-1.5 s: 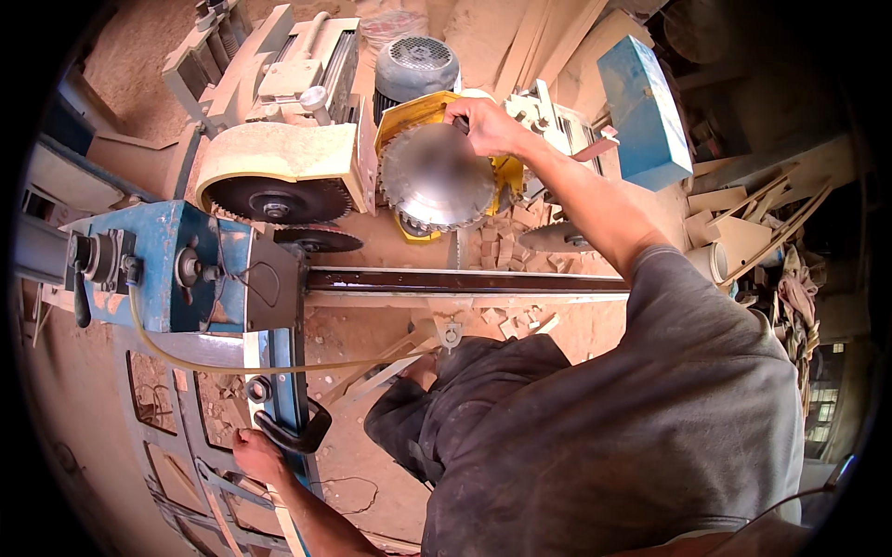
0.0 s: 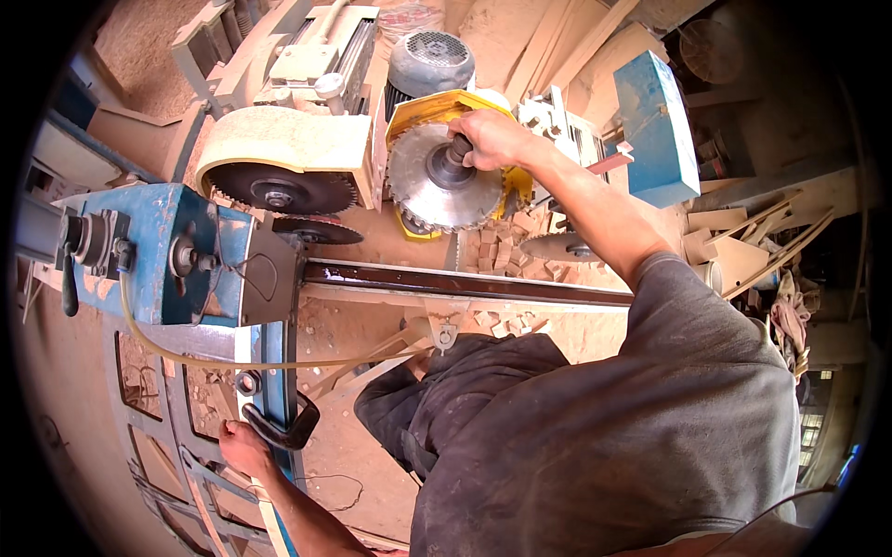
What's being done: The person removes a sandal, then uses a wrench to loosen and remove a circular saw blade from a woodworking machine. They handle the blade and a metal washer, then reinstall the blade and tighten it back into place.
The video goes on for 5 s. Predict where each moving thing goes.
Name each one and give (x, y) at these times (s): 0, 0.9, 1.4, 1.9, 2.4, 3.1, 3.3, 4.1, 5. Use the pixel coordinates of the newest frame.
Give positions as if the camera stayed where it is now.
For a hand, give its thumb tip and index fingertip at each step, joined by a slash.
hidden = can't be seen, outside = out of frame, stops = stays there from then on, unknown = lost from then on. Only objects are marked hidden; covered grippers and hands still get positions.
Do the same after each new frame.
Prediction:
round metal arbor nut: (248, 382) (248, 382) (248, 382) (248, 382) (252, 384) (264, 398) (290, 381) (465, 144) (467, 142)
dark metal spacer collar: (459, 149) (455, 153) (460, 152) (440, 175) (454, 159) stops
right hand: (471, 158)/(458, 139) (462, 165)/(456, 140) (467, 159)/(459, 135) (435, 191)/(408, 174) (264, 378)/(241, 380) (267, 375)/(265, 393) (296, 346)/(291, 388) (461, 158)/(461, 128) (454, 155)/(463, 125)

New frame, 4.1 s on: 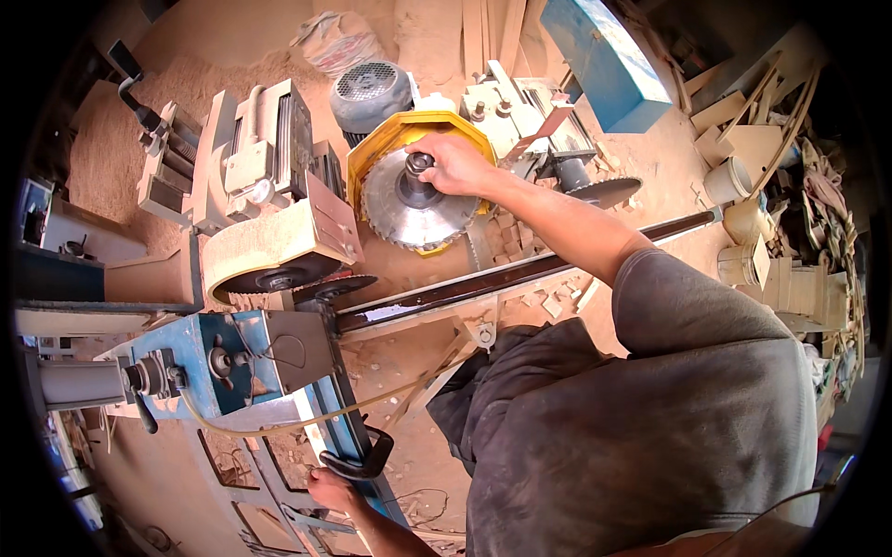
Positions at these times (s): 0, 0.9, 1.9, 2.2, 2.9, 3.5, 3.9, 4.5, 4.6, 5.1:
round metal arbor nut: (420, 163) (418, 162) (416, 166) (418, 162) (417, 164) (419, 161) (430, 146) (427, 151) (424, 152) (419, 170)
left hand: (315, 472)/(317, 473) (316, 473)/(318, 473) (315, 475)/(318, 475) (313, 471)/(317, 472) (314, 472)/(318, 473) (317, 471)/(321, 470) (319, 467)/(322, 467) (322, 475)/(314, 473) (327, 501)/(320, 501) (345, 512)/(329, 517)
right hand: (423, 177)/(410, 150) (412, 179)/(407, 148) (461, 193)/(455, 163) (455, 174)/(449, 139) (438, 166)/(427, 140) (425, 164)/(413, 133) (431, 142)/(413, 125) (429, 152)/(416, 132) (430, 152)/(417, 131) (447, 198)/(429, 161)

